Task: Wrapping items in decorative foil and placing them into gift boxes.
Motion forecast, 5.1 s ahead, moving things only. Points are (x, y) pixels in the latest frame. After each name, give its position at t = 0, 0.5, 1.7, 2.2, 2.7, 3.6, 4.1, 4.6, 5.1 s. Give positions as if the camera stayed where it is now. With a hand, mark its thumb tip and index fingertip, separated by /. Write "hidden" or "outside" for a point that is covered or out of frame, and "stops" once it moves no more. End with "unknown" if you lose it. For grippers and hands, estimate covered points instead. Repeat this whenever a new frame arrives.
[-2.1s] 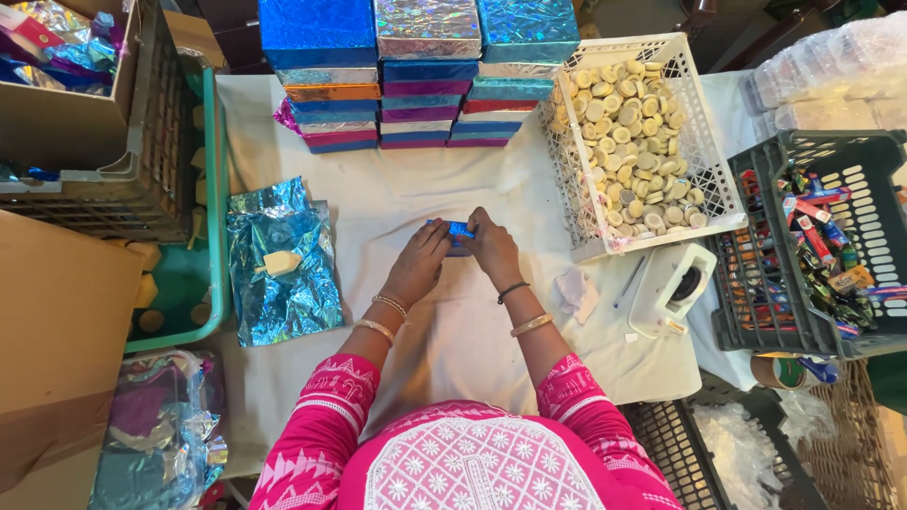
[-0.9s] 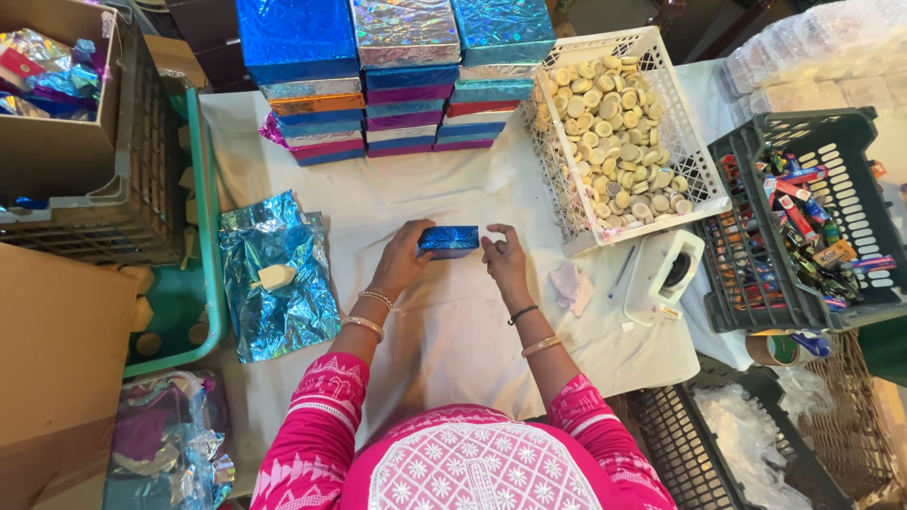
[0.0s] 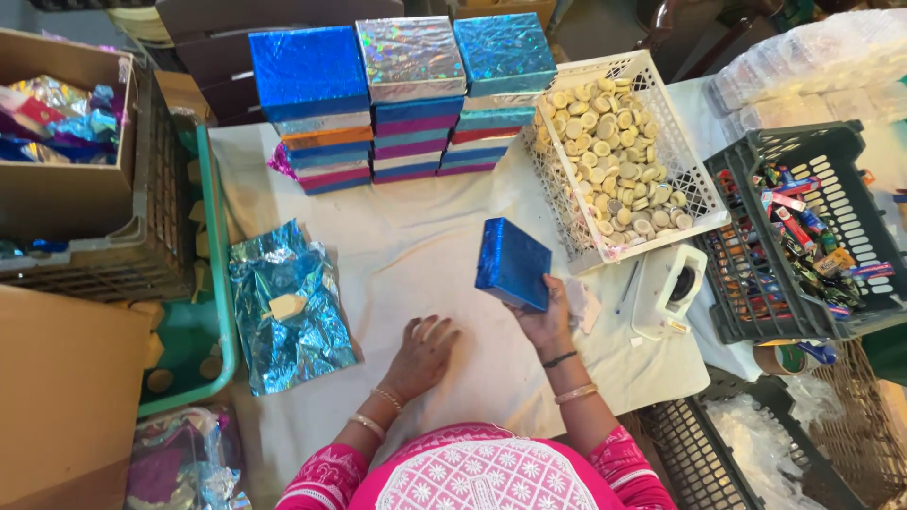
blue foil-wrapped box: (513, 264) (574, 128) (506, 35) (502, 36) (519, 19) stops
left hand: (449, 358)/(459, 336) (430, 364)/(429, 335) (429, 355)/(430, 329) (426, 354)/(428, 328) (428, 352)/(428, 326) outside outside outside outside
right hand: (547, 273)/(525, 265) (620, 134)/(605, 125) (563, 8)/(548, 11) (554, 27)/(555, 47) (516, 226)/(521, 240) (498, 313)/(500, 293) (503, 325)/(502, 300) stops

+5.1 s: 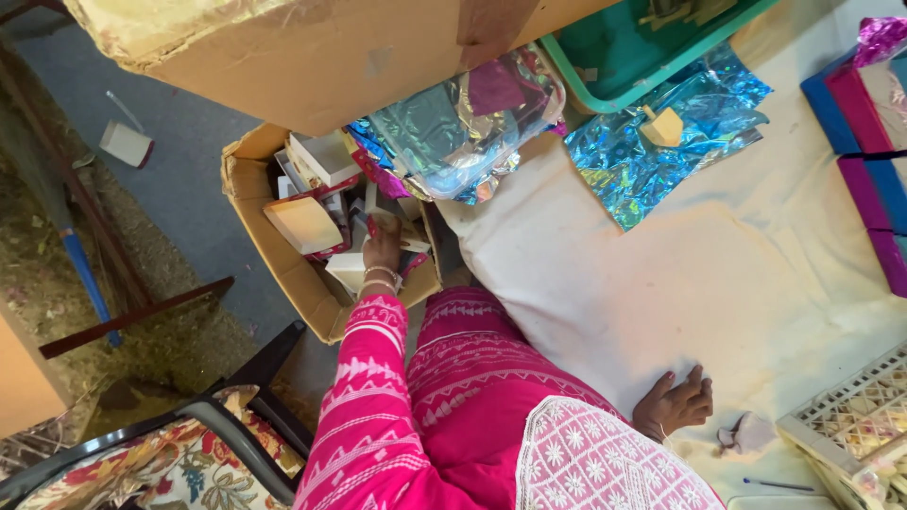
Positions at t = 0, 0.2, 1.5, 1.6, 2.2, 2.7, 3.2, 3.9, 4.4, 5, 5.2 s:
floral printed box lid: hidden hidden (706, 367) (700, 372) (703, 328) (711, 331) stops
wooden spinning top: hidden hidden hidden hidden hidden hidden hidden hidden hidden (654, 58) (713, 124)
left hand: (393, 236)/(398, 222) (396, 229)/(389, 221) (732, 301)/(712, 295) (722, 296)/(704, 286) (666, 275)/(687, 259) (621, 57)/(601, 15) outside (628, 35)/(627, 20) (591, 76)/(605, 38) (649, 73)/(660, 36) (693, 137)/(718, 106)
right hand: (670, 372)/(700, 367) (670, 374)/(701, 369) (692, 387)/(698, 380) (691, 391)/(698, 385) (735, 369)/(724, 357) (711, 365)/(734, 360) (711, 362)/(733, 356) (716, 364)/(737, 361) (716, 369)/(735, 365) stops

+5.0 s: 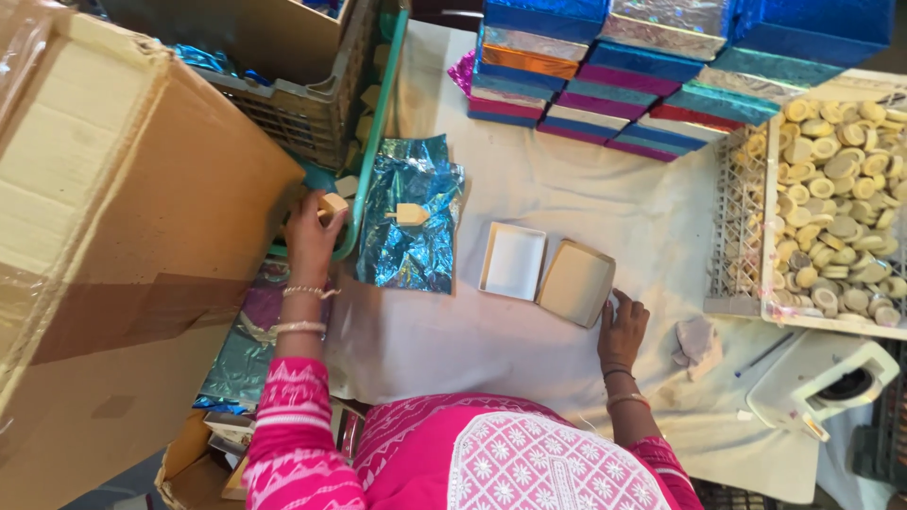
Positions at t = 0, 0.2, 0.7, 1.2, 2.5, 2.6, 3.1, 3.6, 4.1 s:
wooden spinning top: (332, 208) (383, 219) (525, 256) (528, 241) (533, 229) stops
wooden spinning top: hidden hidden hidden hidden (332, 204) (346, 210) (487, 273) (506, 287) (504, 285)
left hand: (342, 213)/(322, 195) (387, 231)/(377, 207) (515, 269)/(519, 253) (515, 255)/(528, 248) (342, 212)/(322, 191) (355, 219)/(334, 188) (487, 284)/(480, 262) (497, 306)/(501, 284) (494, 305)/(489, 278)

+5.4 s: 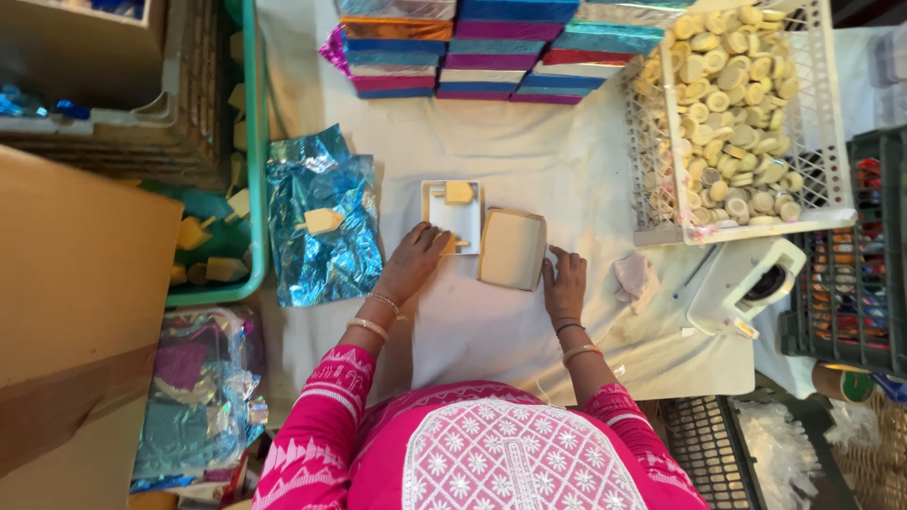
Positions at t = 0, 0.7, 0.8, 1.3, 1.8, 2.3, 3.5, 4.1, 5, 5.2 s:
handful of round wooden discs: hidden hidden hidden hidden hidden hidden hidden (666, 166) (547, 264) (536, 275)
left hand: (433, 258)/(447, 233) (444, 337)/(441, 307) (447, 354)/(448, 321) (441, 366)/(444, 331) (449, 365)/(450, 331) (451, 368)/(452, 333) (455, 367)/(457, 332) (452, 365)/(453, 331) (528, 299)/(527, 260) (532, 294)/(531, 254)
right hand: (547, 261)/(551, 248) (545, 260)/(551, 247) (545, 264)/(550, 252) (737, 182)/(736, 184) (696, 202)/(704, 185) (669, 195)/(676, 187) (707, 185)/(714, 174) (660, 168)/(674, 153) (545, 262)/(540, 249) (532, 265)/(523, 261)

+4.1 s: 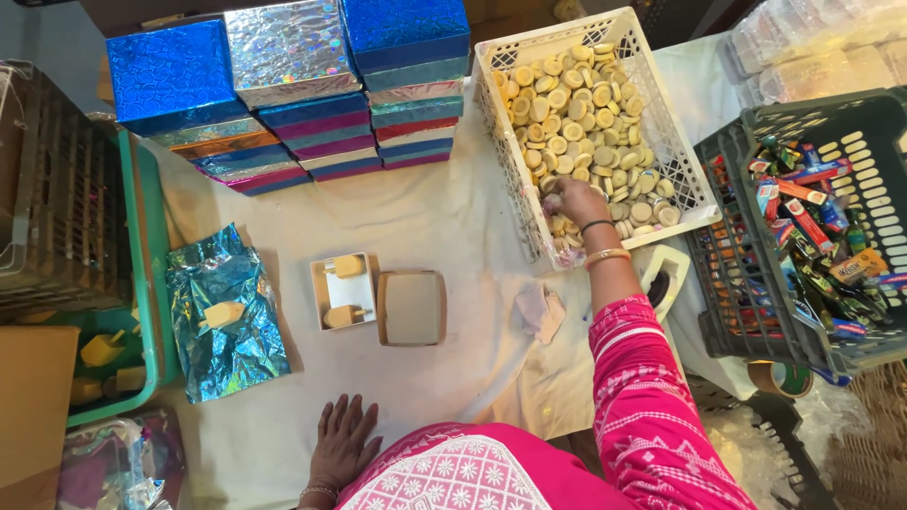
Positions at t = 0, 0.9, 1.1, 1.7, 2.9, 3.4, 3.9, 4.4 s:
floral printed box lid: (411, 307) (411, 307) (411, 307) (411, 307) (411, 307) (411, 307) (408, 313) (397, 324)
handful of round wooden discs: (553, 203) (437, 322) (422, 337) (400, 342) (365, 316) (373, 292) (367, 293) (361, 294)
left hand: (379, 437)/(374, 403) (416, 363)/(405, 326) (421, 356)/(412, 318) (410, 353)/(396, 327) (378, 325)/(366, 310) (383, 301)/(367, 291) (377, 301)/(367, 290) (367, 332)/(355, 312)
right hand: (548, 205)/(558, 189) (439, 319)/(434, 308) (426, 326)/(418, 322) (424, 301)/(394, 317) (451, 307)/(424, 312) (489, 331)/(474, 334) (442, 354)/(442, 340) (439, 351)/(434, 348)

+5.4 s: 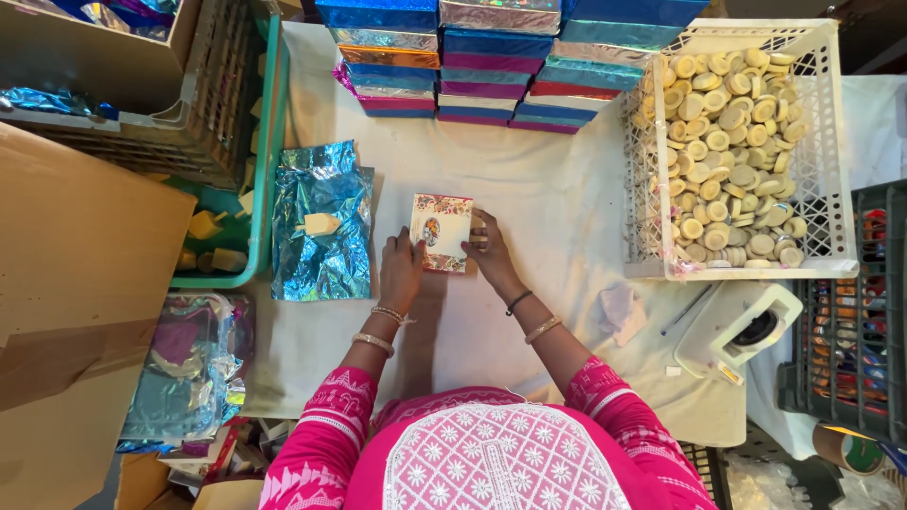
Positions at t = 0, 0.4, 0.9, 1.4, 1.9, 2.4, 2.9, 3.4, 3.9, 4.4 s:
floral printed box lid: (441, 232) (440, 235) (438, 244) (435, 248) (433, 246) (433, 250) (489, 234) (506, 230) stops
turquoise foil sheet: (322, 237) (322, 237) (322, 237) (322, 237) (322, 237) (322, 237) (322, 237) (322, 237) (333, 246) (388, 231)
left hand: (422, 243)/(406, 227) (415, 256)/(406, 241) (414, 265)/(409, 258) (417, 272)/(404, 271) (426, 276)/(406, 279) (424, 280)/(412, 267) (418, 264)/(407, 252) (330, 230)/(321, 208) (320, 227)/(300, 214) (313, 216)/(292, 205)
right hand: (462, 245)/(475, 210) (460, 262)/(470, 226) (460, 266)/(470, 250) (461, 267)/(467, 260) (459, 272)/(467, 264) (458, 275)/(466, 263) (508, 255)/(518, 240) (501, 242)/(511, 230) (357, 248)/(369, 235) (436, 235)/(441, 233)

